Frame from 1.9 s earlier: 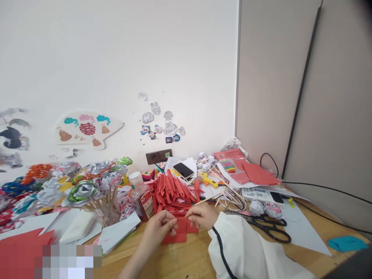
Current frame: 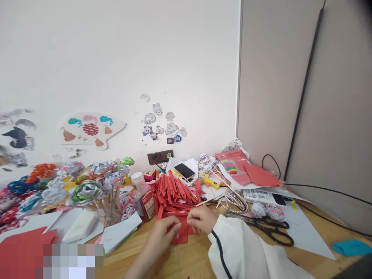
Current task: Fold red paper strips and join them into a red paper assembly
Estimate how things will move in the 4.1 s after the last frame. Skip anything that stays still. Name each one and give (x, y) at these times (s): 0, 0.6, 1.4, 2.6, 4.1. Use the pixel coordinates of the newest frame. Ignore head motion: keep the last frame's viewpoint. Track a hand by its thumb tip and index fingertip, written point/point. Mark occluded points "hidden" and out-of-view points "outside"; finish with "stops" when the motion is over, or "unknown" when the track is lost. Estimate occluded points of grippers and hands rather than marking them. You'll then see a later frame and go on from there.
narrow folded red paper strip: (184, 221) (193, 208) hidden hidden hidden
small red paper rectangle: (181, 234) (178, 231) (182, 227) (182, 229) (184, 225)
left hand: (181, 224)/(181, 234) (179, 245)/(181, 223) (181, 226)/(183, 225) (187, 226)/(187, 219) (188, 224)/(188, 230)
right hand: (189, 222)/(189, 226) (200, 202)/(199, 190) (187, 224)/(185, 223) (188, 218)/(187, 218) (187, 216)/(188, 220)

